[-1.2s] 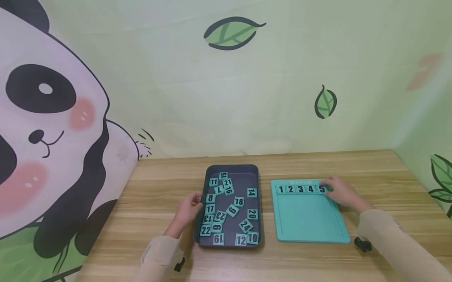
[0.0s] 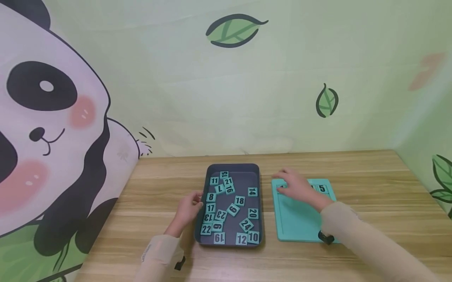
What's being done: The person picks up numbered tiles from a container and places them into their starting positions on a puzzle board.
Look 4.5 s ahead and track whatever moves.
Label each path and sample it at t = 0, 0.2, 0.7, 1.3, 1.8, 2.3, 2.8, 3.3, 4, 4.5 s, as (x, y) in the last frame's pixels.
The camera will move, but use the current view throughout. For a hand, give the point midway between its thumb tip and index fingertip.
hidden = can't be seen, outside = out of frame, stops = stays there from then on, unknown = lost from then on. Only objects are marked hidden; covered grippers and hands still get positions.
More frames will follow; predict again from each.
teal number 6 tile: (233, 210) (233, 210) (233, 210) (233, 210) (233, 210) (240, 200) (269, 187) (283, 194) stops
right hand: (268, 179) (256, 183) (234, 194) (229, 202) (229, 205) (236, 194) (262, 184) (275, 191) (276, 194) (266, 190)

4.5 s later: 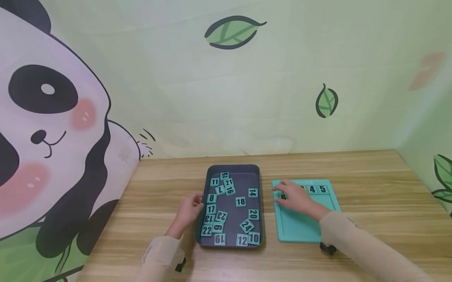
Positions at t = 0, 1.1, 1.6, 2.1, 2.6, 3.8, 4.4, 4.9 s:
teal number 7 tile: (220, 190) (220, 190) (220, 190) (220, 189) (221, 191) (220, 208) stops
right hand: (267, 191) (243, 190) (224, 184) (216, 186) (216, 190) (217, 201) (220, 202) (222, 201)

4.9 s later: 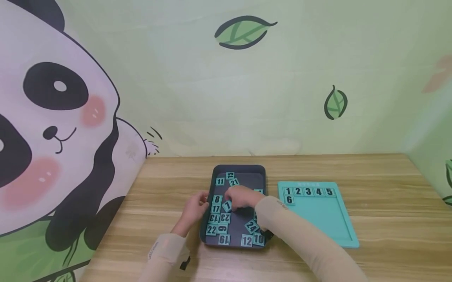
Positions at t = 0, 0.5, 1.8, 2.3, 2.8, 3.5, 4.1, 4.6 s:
teal number 7 tile: (227, 206) (233, 200) (296, 195) (301, 200) (300, 200) hidden hidden (300, 200)
right hand: (227, 201) (231, 193) (289, 191) (294, 194) (292, 194) (265, 185) (229, 179) (216, 191)

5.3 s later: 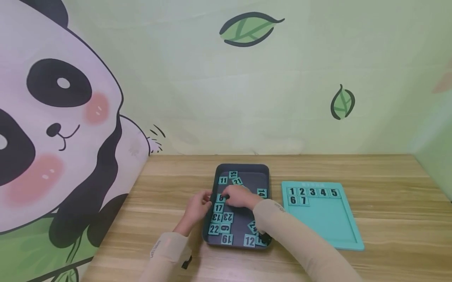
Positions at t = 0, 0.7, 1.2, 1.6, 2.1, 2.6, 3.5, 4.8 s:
teal number 8 tile: (221, 198) (223, 196) (227, 196) (241, 198) (283, 191) (312, 194) (315, 201) hidden
right hand: (221, 194) (221, 193) (225, 191) (238, 192) (277, 187) (303, 189) (305, 195) (273, 185)

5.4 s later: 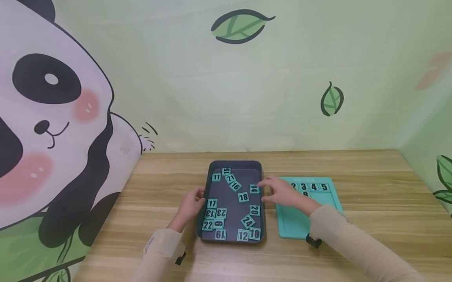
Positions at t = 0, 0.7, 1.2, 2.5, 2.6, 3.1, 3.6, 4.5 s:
teal number 9 tile: (218, 223) (218, 223) (218, 223) (219, 224) (220, 223) (221, 222) (229, 218) (279, 196)
right hand: (254, 189) (244, 199) (232, 207) (216, 217) (217, 216) (220, 214) (227, 211) (272, 191)

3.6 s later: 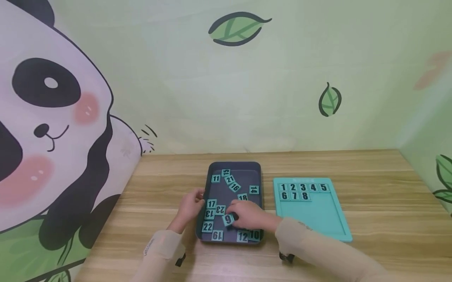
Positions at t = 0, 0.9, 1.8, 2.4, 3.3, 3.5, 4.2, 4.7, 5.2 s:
teal number 9 tile: (228, 219) (278, 197) (313, 194) (316, 195) hidden hidden (316, 196) stops
right hand: (227, 212) (272, 192) (304, 189) (307, 191) (288, 189) (277, 194) (251, 213) (247, 224) (245, 225)

